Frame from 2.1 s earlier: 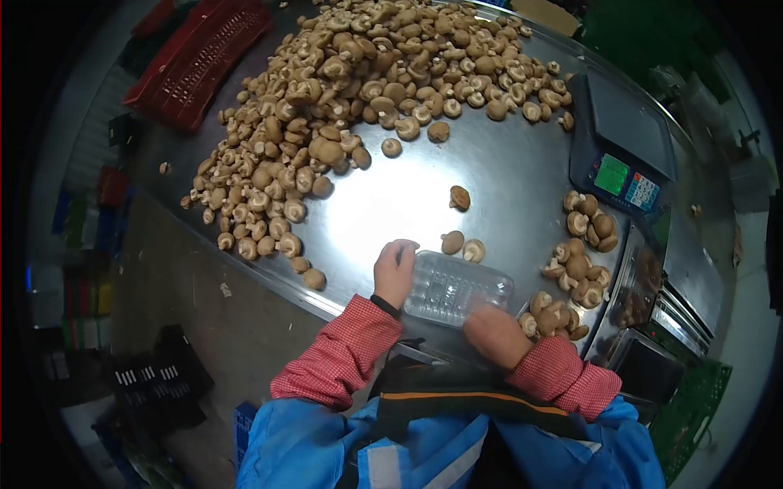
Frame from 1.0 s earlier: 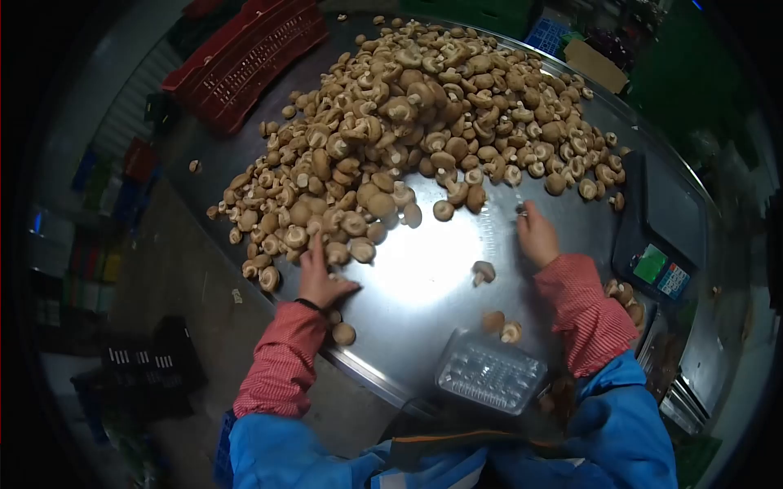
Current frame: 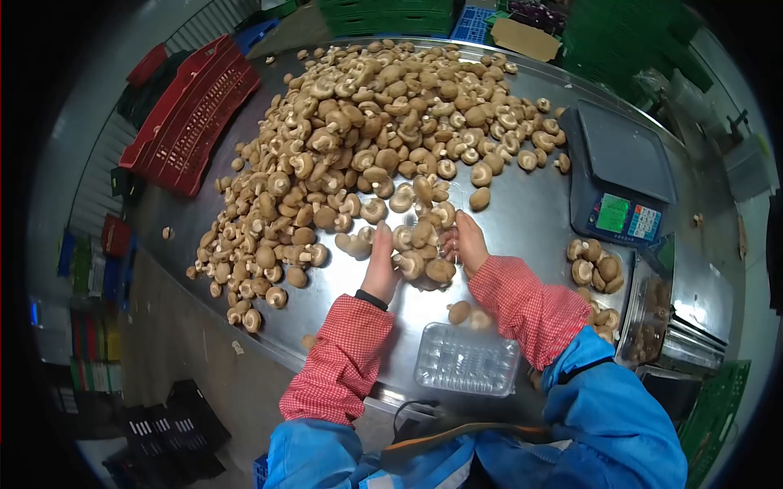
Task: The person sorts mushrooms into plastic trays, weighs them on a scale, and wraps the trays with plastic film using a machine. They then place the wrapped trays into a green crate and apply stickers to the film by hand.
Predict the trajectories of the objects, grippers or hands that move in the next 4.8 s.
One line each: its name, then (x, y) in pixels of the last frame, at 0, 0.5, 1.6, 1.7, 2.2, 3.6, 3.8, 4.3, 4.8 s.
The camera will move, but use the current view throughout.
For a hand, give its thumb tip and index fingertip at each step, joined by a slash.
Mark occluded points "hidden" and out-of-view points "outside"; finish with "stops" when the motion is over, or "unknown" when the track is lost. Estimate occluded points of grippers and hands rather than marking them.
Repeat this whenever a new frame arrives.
clear plastic mushroom tray: (423, 242) (480, 212) (635, 156) (635, 156) (635, 156) (635, 158) (640, 158) (663, 161) (663, 161)
left hand: (382, 228)/(388, 225) (463, 193)/(453, 194) (573, 96)/(574, 104) (526, 109)/(530, 118) (528, 172)/(529, 171) (608, 156)/(607, 132) (611, 153)/(609, 129) (622, 134)/(620, 127) (633, 138)/(622, 116)
right hand: (458, 213)/(446, 219) (509, 199)/(493, 208) (598, 206)/(599, 200) (538, 219)/(547, 195) (591, 206)/(597, 179) (653, 170)/(651, 168) (662, 157)/(661, 154) (641, 146)/(639, 129) (653, 170)/(659, 159)

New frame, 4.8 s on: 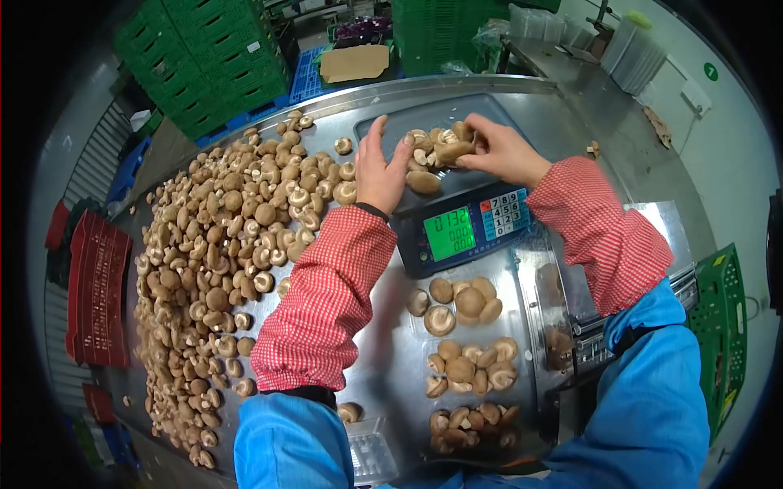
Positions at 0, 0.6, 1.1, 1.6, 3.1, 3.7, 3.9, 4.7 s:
clear plastic mushroom tray: (440, 159) (431, 146) (424, 150) (418, 157) (432, 146) (601, 223) (630, 254) (637, 250)
left hand: (407, 141)/(387, 121) (442, 178)/(412, 136) (425, 168)/(401, 129) (334, 237)/(329, 220) (392, 179)/(380, 178) (569, 255)/(558, 255) (601, 280)/(591, 282) (255, 451)/(257, 450)
right hand: (458, 163)/(464, 140) (454, 162)/(446, 146) (452, 170)/(433, 153) (465, 155)/(463, 148) (473, 141)/(471, 138) (635, 230)/(633, 227) (655, 257)/(655, 253) (367, 487)/(368, 480)

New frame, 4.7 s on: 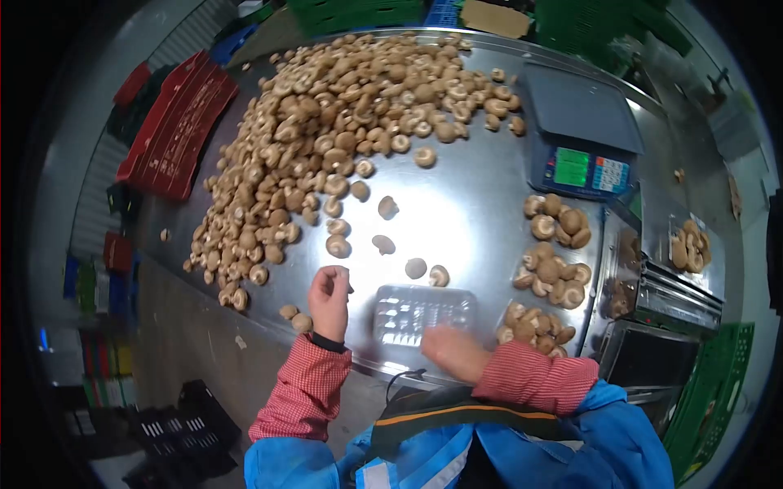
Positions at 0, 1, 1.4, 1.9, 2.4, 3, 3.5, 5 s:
clear plastic mushroom tray: (425, 317) (393, 311) (476, 179) (384, 162) (422, 189) (558, 119) (583, 109) (584, 110)
left hand: (345, 273)/(346, 275) (368, 308)/(376, 299) (351, 282)/(309, 244) (379, 183)/(338, 147) (399, 174)/(387, 167) (557, 94)/(542, 80) (571, 82)/(555, 73) (481, 173)/(485, 151)
right hand: (426, 356)/(431, 348) (398, 325)/(405, 304) (485, 155)/(488, 152) (398, 144)/(398, 149) (444, 165)/(431, 170) (591, 104)/(580, 116) (612, 115)/(620, 119) (611, 117)/(614, 111)

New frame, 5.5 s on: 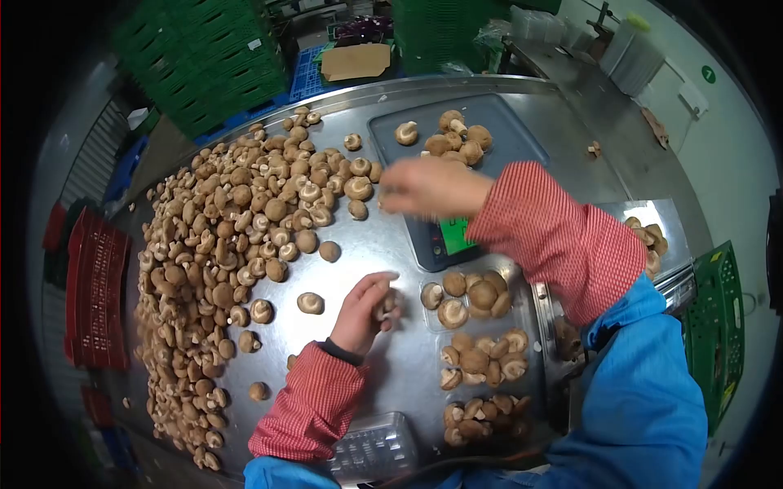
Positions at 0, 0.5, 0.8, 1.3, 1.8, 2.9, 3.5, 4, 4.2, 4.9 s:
clear plastic mushroom tray: (647, 244) (647, 244) (647, 244) (647, 244) (647, 244) (647, 244) (647, 244) (647, 244) (646, 262) (668, 374)
sheet of clear plastic film: hidden hidden hidden hidden hidden (671, 317) (690, 314) (634, 247) (633, 257) (662, 365)
brown shiitake mushroom: (407, 132) (397, 126) (461, 111) hidden hidden hidden hidden hidden hidden hidden
left hand: (383, 283)/(392, 275) (324, 329)/(313, 311) (337, 314)/(332, 301) (408, 308)/(410, 295) (537, 385)/(540, 372) (627, 324)/(643, 300) (647, 349)/(648, 346) (614, 230)/(606, 227) (615, 238)/(602, 238) (632, 383)/(628, 379)
right hand: (393, 208)/(397, 193) (392, 132)/(399, 116) (454, 120)/(463, 98) (516, 123)/(518, 116) (695, 282)/(693, 281) (698, 280)/(700, 267) (712, 297)/(714, 299) (652, 216)/(651, 212) (650, 223)/(643, 228) (685, 343)/(680, 339)

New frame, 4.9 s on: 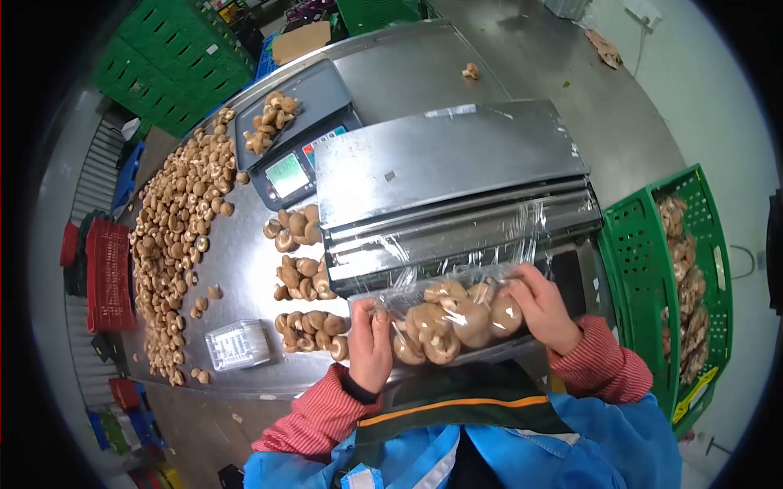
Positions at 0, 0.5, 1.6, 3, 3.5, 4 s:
clear plastic mushroom tray: (453, 320) (448, 324) (459, 427) (688, 331) hidden hidden
sheet of clear plastic film: (450, 306) (451, 316) (460, 425) (689, 331) hidden hidden
left hand: (382, 313)/(381, 307) (382, 328)/(382, 331) (447, 399)/(439, 384) (559, 356)/(561, 357) (270, 341)/(266, 334) (289, 356)/(287, 357)
right hand: (514, 283)/(509, 276) (521, 288)/(529, 292) (441, 394)/(436, 396) (680, 335)/(679, 338) (350, 360)/(346, 353) (334, 336)/(340, 332)

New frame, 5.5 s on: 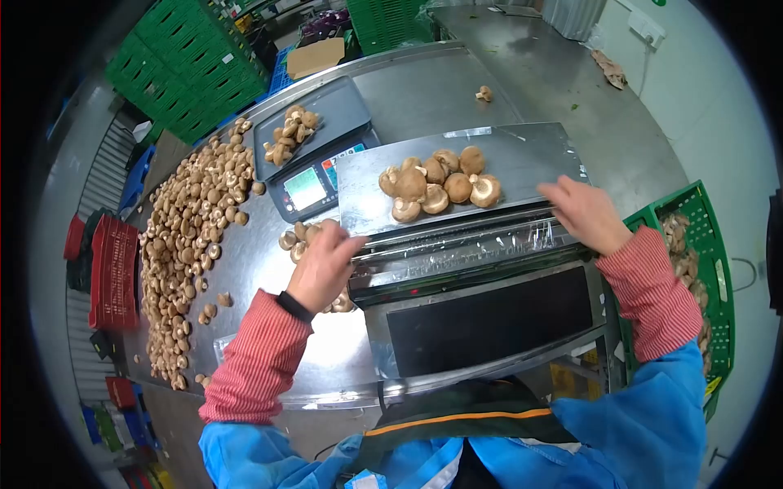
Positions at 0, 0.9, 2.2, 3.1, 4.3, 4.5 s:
clear plastic mushroom tray: (438, 183) (438, 183) (463, 334) (483, 383) (613, 413) (697, 407)
sheet of clear plastic film: (462, 248) (431, 185) (467, 326) (478, 377) (596, 401) (691, 404)
left hand: (347, 261)/(361, 240) (385, 159)/(383, 162) (398, 337)/(401, 343) (443, 380)/(458, 375) (566, 441)/(573, 433) (588, 421)/(595, 421)
right hand: (559, 205)/(547, 191) (476, 129)/(483, 129) (548, 294)/(545, 293) (507, 375)/(506, 379) (645, 423)/(652, 400) (724, 385)/(715, 379)

